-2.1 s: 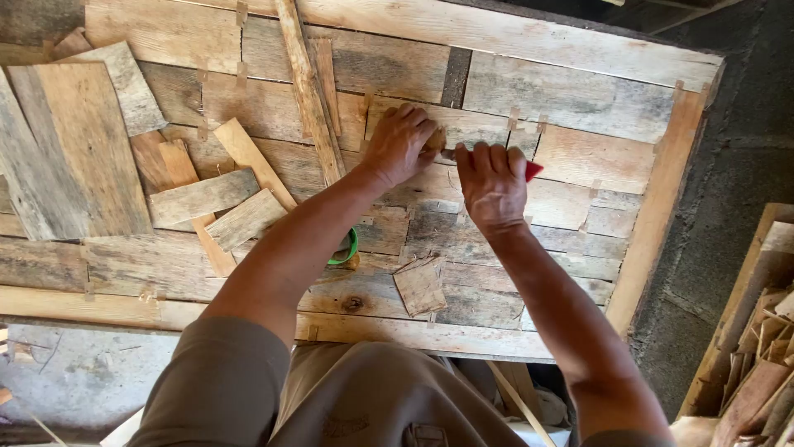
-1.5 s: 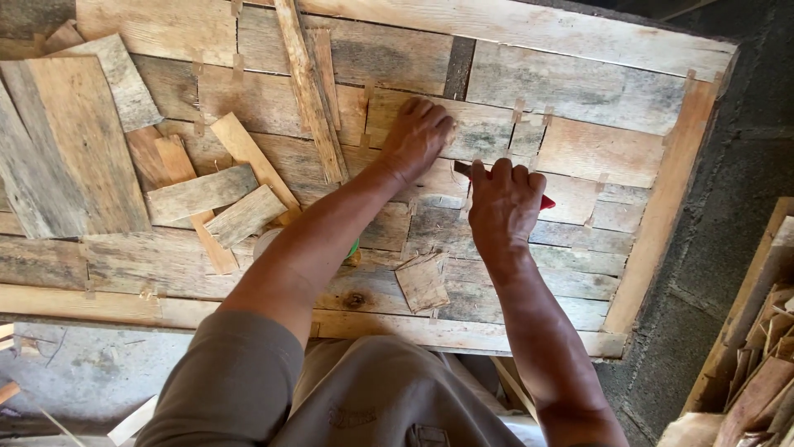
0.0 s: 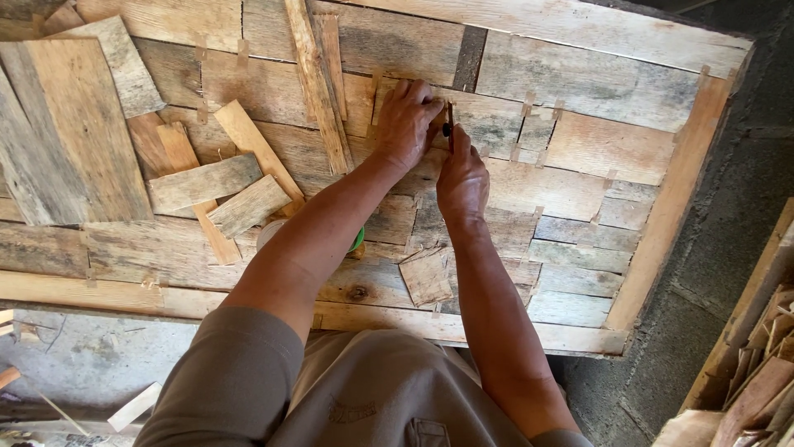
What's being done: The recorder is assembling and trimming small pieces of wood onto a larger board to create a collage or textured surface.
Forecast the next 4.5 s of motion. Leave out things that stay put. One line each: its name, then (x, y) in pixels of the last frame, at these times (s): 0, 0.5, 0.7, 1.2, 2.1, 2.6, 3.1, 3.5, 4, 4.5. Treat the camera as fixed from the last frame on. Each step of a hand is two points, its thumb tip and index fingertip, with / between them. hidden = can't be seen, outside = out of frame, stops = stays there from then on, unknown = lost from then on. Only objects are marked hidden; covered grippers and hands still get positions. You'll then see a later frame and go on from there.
red utility knife: (450, 137) (449, 134) (448, 133) (448, 133) (447, 142) (447, 140) (448, 150) (446, 207) (442, 223) (442, 223)
small tan rectangular veneer piece: (439, 122) (439, 123) (440, 124) (439, 123) (440, 115) (441, 111) (443, 112) (437, 114) (427, 115) (462, 119)
left hand: (430, 116)/(441, 102) (430, 122)/(440, 101) (435, 122)/(438, 114) (436, 121)/(439, 113) (434, 119)/(440, 109) (433, 117)/(441, 105) (435, 122)/(440, 107) (426, 122)/(436, 105) (424, 135)/(429, 110) (457, 106)/(460, 67)
right hand: (451, 153)/(460, 126) (454, 150)/(458, 126) (455, 153)/(455, 124) (456, 153)/(455, 125) (455, 165)/(457, 134) (452, 175)/(457, 132) (456, 174)/(456, 148) (452, 216)/(450, 201) (459, 184)/(462, 179) (482, 138)/(481, 127)

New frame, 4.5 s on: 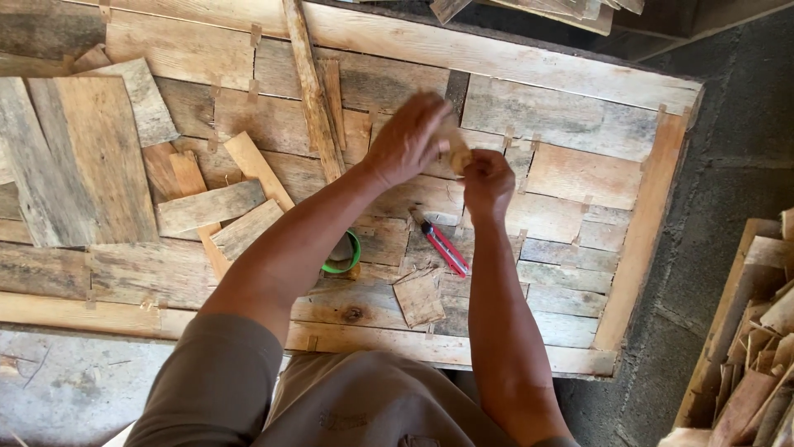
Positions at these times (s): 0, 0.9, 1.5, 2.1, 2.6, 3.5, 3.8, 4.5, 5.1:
small tan rectangular veneer piece: (454, 145) (454, 95) (452, 95) (453, 96) (453, 97) (450, 100) (451, 100) (454, 101) (429, 137)
left hand: (449, 134)/(451, 100) (422, 102)/(444, 83) (420, 111)/(442, 80) (424, 110)/(436, 86) (434, 111)/(438, 87) (428, 112)/(441, 72) (420, 112)/(438, 74) (423, 107)/(438, 66) (419, 137)/(426, 131)
right hand: (472, 163)/(471, 153) (457, 117)/(466, 100) (453, 120)/(461, 100) (453, 118)/(462, 96) (456, 117)/(461, 95) (449, 113)/(466, 106) (452, 112)/(462, 111) (462, 113)/(464, 117) (464, 168)/(462, 169)

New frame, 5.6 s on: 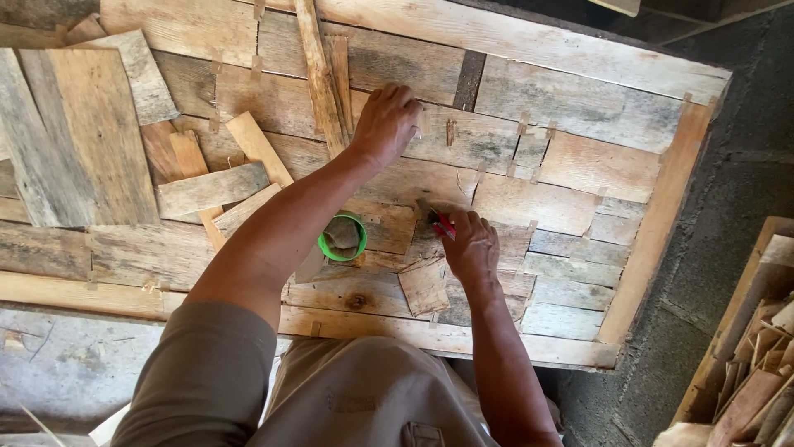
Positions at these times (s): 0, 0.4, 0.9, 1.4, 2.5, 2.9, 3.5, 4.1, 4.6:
red utility knife: (442, 225) (454, 197) (439, 138) (434, 137) (434, 162) (439, 201) (431, 233) stops
small tan rectangular veneer piece: (416, 118) (420, 124) (428, 123) (423, 127) (424, 135) (422, 129) (405, 174) (437, 183) (470, 92)
left hand: (411, 124)/(412, 108) (406, 138)/(419, 127) (407, 147)/(411, 135) (409, 140)/(417, 127) (407, 146)/(413, 132) (408, 120)/(418, 117) (421, 169)/(426, 154) (442, 181)/(437, 184) (433, 102)/(447, 71)
right hand: (441, 235)/(454, 218) (455, 205)/(459, 204) (443, 154)/(447, 130) (440, 156)/(443, 130) (442, 182)/(444, 151) (449, 211)/(446, 205) (429, 171)/(428, 169) (455, 157)/(444, 158) (482, 102)/(486, 93)

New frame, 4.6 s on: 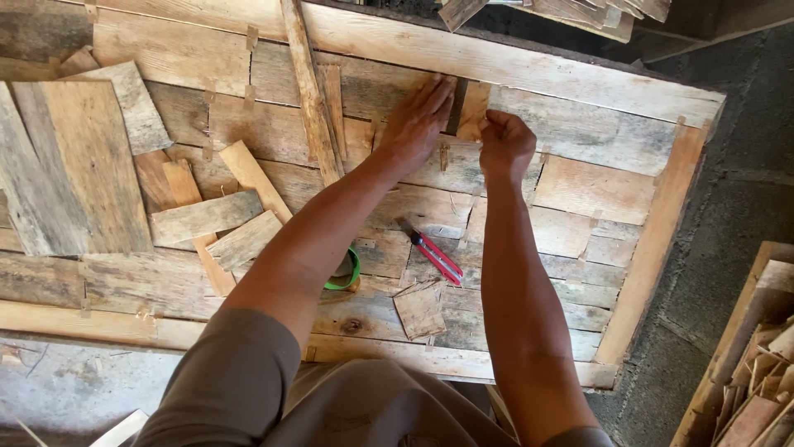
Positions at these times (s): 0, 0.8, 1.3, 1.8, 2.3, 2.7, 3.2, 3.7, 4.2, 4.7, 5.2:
small tan rectangular veneer piece: (473, 110) (462, 101) (463, 99) (465, 99) (462, 95) (466, 95) (467, 94) (464, 100) (467, 92) (466, 91) (465, 98)
left hand: (435, 121)/(449, 91) (427, 119)/(456, 95) (431, 115)/(458, 89) (434, 112)/(459, 92) (434, 118)/(461, 110) (444, 114)/(472, 96) (447, 103)/(461, 95) (446, 98)/(464, 69) (451, 73)/(462, 58) (442, 71)/(467, 51) (438, 87)/(467, 55)
right hand: (484, 120)/(489, 112) (472, 116)/(477, 108) (466, 128)/(476, 103) (468, 130)/(466, 114) (477, 130)/(465, 104) (471, 132)/(464, 113) (471, 134)/(463, 108) (471, 135)/(471, 102) (473, 137)/(473, 97) (472, 136)/(474, 98) (471, 141)/(483, 95)

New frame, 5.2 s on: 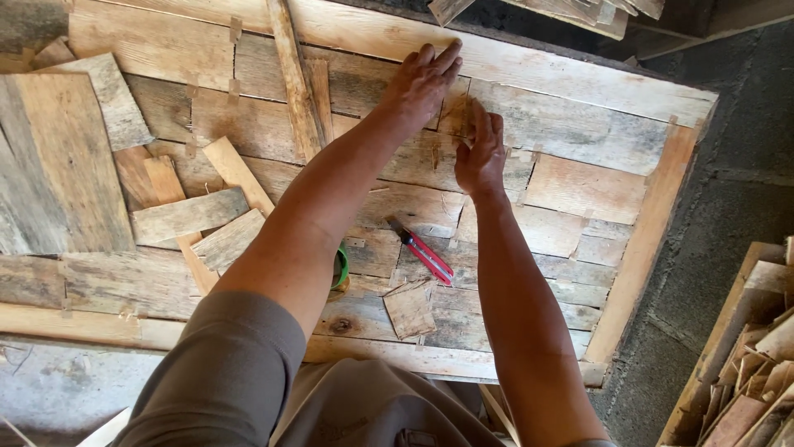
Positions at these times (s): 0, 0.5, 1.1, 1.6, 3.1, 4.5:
red utility knife: (422, 251) (422, 251) (422, 251) (422, 251) (422, 251) (419, 334)
squarish pale veneer piece: (409, 309) (409, 309) (409, 309) (409, 309) (388, 315) hidden
thin wood sliver: (435, 156) (435, 156) (424, 179) (412, 201) (373, 299) hidden
small orange-brown wood scrap: hidden hidden (337, 294) (337, 294) (337, 294) (301, 297)
left hand: (428, 90)/(458, 57) (403, 88)/(420, 83) (382, 181)/(381, 180) (407, 221)/(400, 217) (379, 322)/(377, 316) (333, 320)/(334, 296)
right hand: (462, 146)/(474, 99) (466, 165)/(459, 161) (476, 194)/(476, 189) (454, 202)/(465, 201) (408, 312)/(410, 308) (413, 357)/(411, 349)

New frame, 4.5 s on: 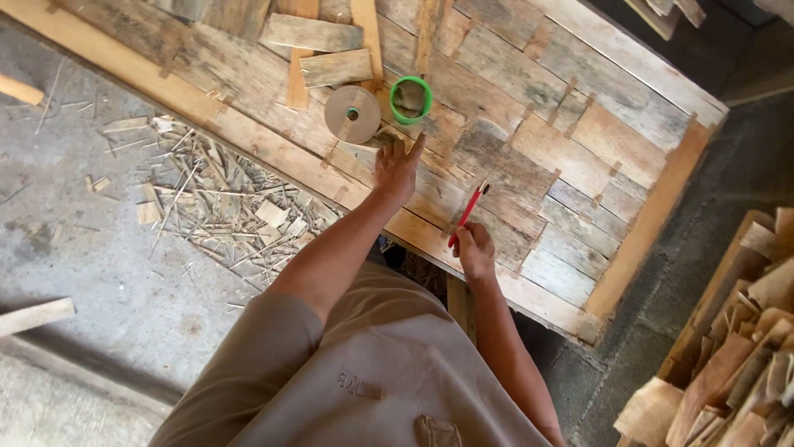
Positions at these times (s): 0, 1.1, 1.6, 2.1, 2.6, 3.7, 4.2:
red utility knife: (468, 214) (434, 225) (409, 208) (400, 205) (397, 201) (417, 212) (401, 199)
small orange-brown wood scrap: (388, 138) (365, 176) (373, 187) (375, 190) (377, 189) (391, 176) (389, 183)
left hand: (406, 167)/(421, 136) (377, 177)/(387, 167) (378, 175)/(391, 162) (380, 185)/(397, 169) (377, 190)/(397, 173) (393, 181)/(400, 173) (388, 183)/(403, 172)
right hand: (460, 227)/(456, 228) (434, 248)/(438, 232) (420, 226)/(417, 207) (422, 229)/(415, 206) (418, 227)/(411, 203) (431, 242)/(430, 222) (418, 230)/(414, 201)

